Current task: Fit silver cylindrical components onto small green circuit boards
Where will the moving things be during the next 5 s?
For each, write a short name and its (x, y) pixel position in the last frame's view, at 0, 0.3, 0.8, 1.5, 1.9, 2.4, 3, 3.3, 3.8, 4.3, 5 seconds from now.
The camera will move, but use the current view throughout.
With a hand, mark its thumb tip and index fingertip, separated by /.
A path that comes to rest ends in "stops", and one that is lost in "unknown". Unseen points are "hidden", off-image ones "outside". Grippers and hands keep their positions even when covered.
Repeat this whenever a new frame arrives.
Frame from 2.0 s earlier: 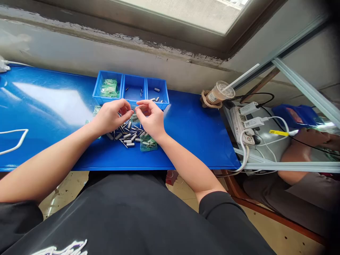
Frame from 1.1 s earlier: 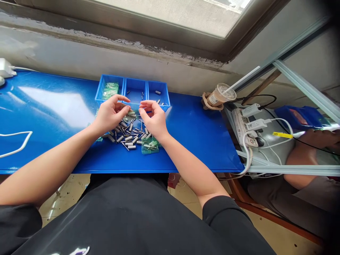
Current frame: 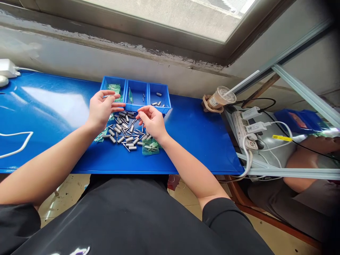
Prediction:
small green plastic bag of parts: (128, 96) (127, 97) (129, 94) (108, 88) stops
small green plastic bag of parts: (150, 147) (150, 147) (150, 147) (144, 128) (140, 113) (131, 103) (136, 102) (137, 105) (137, 107) (136, 109) (135, 106)
left hand: (116, 95)/(114, 93) (121, 101)/(123, 99) (131, 99)/(124, 101) (109, 82)/(103, 83) (124, 97)/(125, 99) (125, 103)/(125, 102) (129, 104)/(127, 106) (130, 107)/(129, 108) (129, 108)/(128, 109) (129, 108)/(129, 108) (130, 106)/(130, 104)
right hand: (136, 111)/(137, 112) (136, 114)/(136, 114) (146, 142)/(147, 130) (148, 134)/(140, 126) (139, 118)/(137, 113) (132, 110)/(134, 109) (138, 104)/(141, 106) (140, 104)/(141, 110) (139, 106)/(141, 112) (135, 110)/(140, 117) (140, 107)/(140, 108)

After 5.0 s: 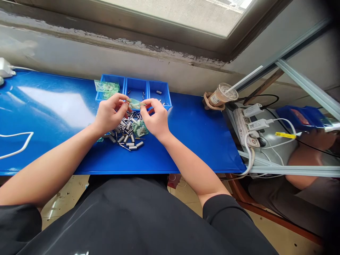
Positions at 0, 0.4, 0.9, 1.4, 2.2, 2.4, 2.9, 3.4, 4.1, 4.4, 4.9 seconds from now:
small green plastic bag of parts: (134, 104) (136, 102) (136, 99) (140, 103) (138, 104) (138, 102) (137, 102) (135, 103) (135, 102) (127, 93) (113, 89)
left hand: (129, 104)/(129, 103) (126, 104)/(128, 103) (131, 106)/(125, 106) (134, 109)/(128, 103) (134, 109)/(133, 106) (132, 107)/(131, 106) (130, 106)/(131, 105) (131, 106)/(130, 106) (129, 104)/(130, 101) (120, 92)/(119, 91) (98, 82)/(101, 83)
right hand: (140, 106)/(140, 107) (144, 103)/(138, 105) (143, 102)/(140, 104) (147, 104)/(144, 106) (141, 105)/(145, 103) (140, 106)/(143, 101) (140, 106)/(138, 106) (140, 105)/(138, 105) (141, 105)/(136, 105) (140, 107)/(136, 104) (137, 122)/(133, 122)

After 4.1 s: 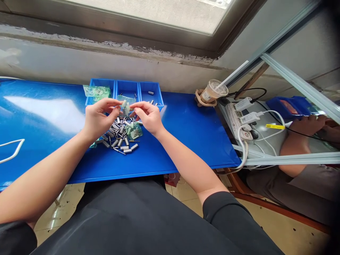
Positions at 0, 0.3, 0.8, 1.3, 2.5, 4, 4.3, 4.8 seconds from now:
small green plastic bag of parts: (125, 106) (117, 97) (103, 95) stops
small green plastic bag of parts: (135, 131) (135, 131) (135, 131) (136, 128) (128, 127) (125, 104) (126, 98) (127, 107)
left hand: (120, 107)/(121, 104) (110, 96)/(109, 95) (86, 88)/(90, 88) (108, 102)/(111, 102) (124, 120)/(127, 121) (116, 108)/(119, 104) (118, 108)/(119, 105) (119, 110)/(120, 110)
right hand: (133, 108)/(128, 108) (132, 110)/(128, 107) (130, 125)/(126, 125) (132, 133)/(128, 123) (128, 118)/(130, 116) (131, 108)/(128, 106) (137, 110)/(128, 106) (132, 106)/(137, 106)

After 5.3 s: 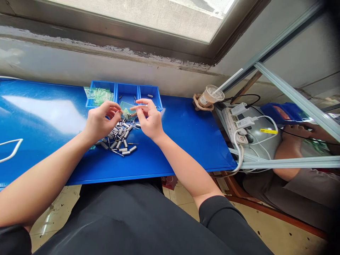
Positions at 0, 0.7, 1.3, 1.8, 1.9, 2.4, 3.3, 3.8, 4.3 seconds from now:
small green plastic bag of parts: (127, 110) (127, 113) (127, 114) (126, 114) (126, 113) (122, 104) (126, 106) (124, 108) (99, 94)
left hand: (120, 113)/(119, 111) (121, 113)/(122, 112) (121, 113)/(122, 112) (120, 112)/(121, 112) (119, 111)/(120, 110) (118, 109)/(118, 112) (121, 112)/(120, 106) (115, 109)/(120, 107) (92, 91)/(95, 89)
right hand: (135, 107)/(134, 103) (133, 108)/(131, 108) (131, 109)/(129, 109) (130, 111)/(129, 109) (131, 112)/(128, 111) (128, 112)/(126, 110) (131, 110)/(132, 105) (130, 111)/(128, 108) (127, 115)/(124, 104)

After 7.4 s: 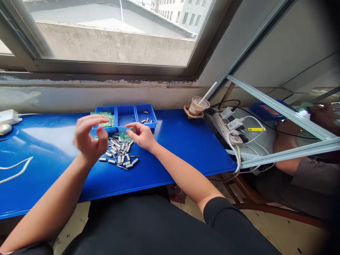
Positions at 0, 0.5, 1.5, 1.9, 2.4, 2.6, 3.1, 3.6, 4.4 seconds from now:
small green plastic bag of parts: (125, 134) (127, 131) (124, 124) (125, 124) (124, 125) (125, 126) (123, 126) (121, 124) (124, 126)
left hand: (102, 122)/(104, 121) (122, 129)/(122, 131) (119, 126)/(114, 124) (119, 126)/(120, 125) (114, 124)/(119, 124) (117, 127)/(118, 125) (118, 125)/(118, 123) (114, 125)/(117, 125) (120, 127)/(113, 121)
right hand: (125, 131)/(124, 127) (127, 126)/(131, 123) (128, 125)/(133, 122) (129, 123)/(131, 122) (131, 122)/(130, 124) (129, 125)/(131, 125) (128, 126)/(129, 125) (131, 125)/(128, 125) (125, 126)/(130, 126)

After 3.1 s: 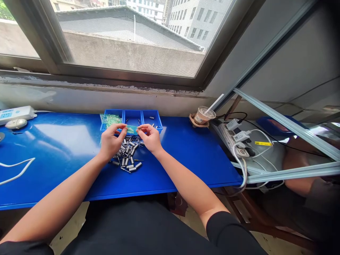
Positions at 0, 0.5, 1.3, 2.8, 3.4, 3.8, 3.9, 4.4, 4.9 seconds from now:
small green plastic bag of parts: (131, 130) (130, 127) (132, 129) (115, 120) stops
left hand: (126, 128)/(126, 126) (123, 128)/(125, 128) (128, 130)/(122, 124) (111, 119)/(109, 116) (114, 123)/(115, 124) (115, 125)/(114, 124) (111, 122)/(111, 121) (105, 136)/(100, 132) (101, 142)/(101, 139)

